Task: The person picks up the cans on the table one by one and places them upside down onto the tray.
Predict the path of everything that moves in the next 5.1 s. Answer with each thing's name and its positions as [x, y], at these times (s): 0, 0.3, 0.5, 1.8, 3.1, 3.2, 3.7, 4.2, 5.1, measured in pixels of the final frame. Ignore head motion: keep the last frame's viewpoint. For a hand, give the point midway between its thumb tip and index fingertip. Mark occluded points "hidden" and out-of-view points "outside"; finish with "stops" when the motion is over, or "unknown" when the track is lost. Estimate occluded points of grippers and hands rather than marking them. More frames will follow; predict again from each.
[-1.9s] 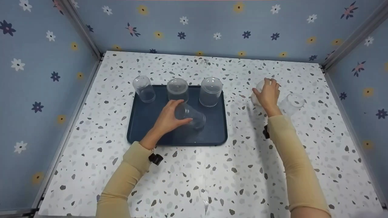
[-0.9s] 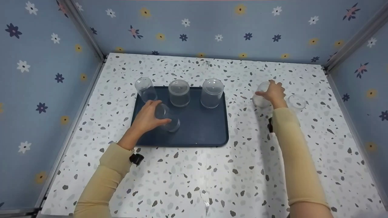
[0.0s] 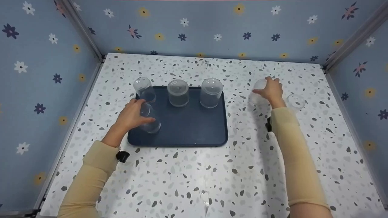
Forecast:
tall clear plastic can: [149, 118] [144, 119] [143, 119] [139, 118] stops
wide clear plastic can: [260, 93] [258, 93] [257, 93] [251, 101] [235, 106] [233, 107] [224, 107] [217, 110] [214, 118]
left hand: [145, 107] [142, 108] [141, 108] [139, 103] [175, 99] [177, 99] [187, 97] [193, 99] [201, 111]
right hand: [256, 82] [254, 81] [253, 81] [249, 91] [240, 98] [238, 99] [231, 100] [223, 103] [222, 108]

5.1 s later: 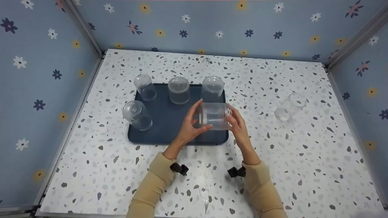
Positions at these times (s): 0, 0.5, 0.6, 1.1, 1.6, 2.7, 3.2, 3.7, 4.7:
wide clear plastic can: [215, 116] [211, 116] [210, 116] [203, 116] [195, 116] [178, 118] stops
left hand: [202, 109] [199, 110] [198, 110] [195, 109] [192, 109] [180, 111] stops
right hand: [223, 107] [223, 107] [224, 107] [231, 105] [240, 98] [274, 94] [284, 91] [288, 92] [287, 94]

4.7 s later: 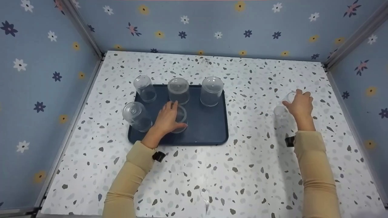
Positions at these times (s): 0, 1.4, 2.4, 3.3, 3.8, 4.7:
tall clear plastic can: [289, 105] [254, 104] [234, 109] [224, 114] [223, 115] [214, 117]
left hand: [178, 110] [189, 99] [200, 101] [207, 107] stops
right hand: [286, 94] [259, 96] [244, 103] [233, 106] stops

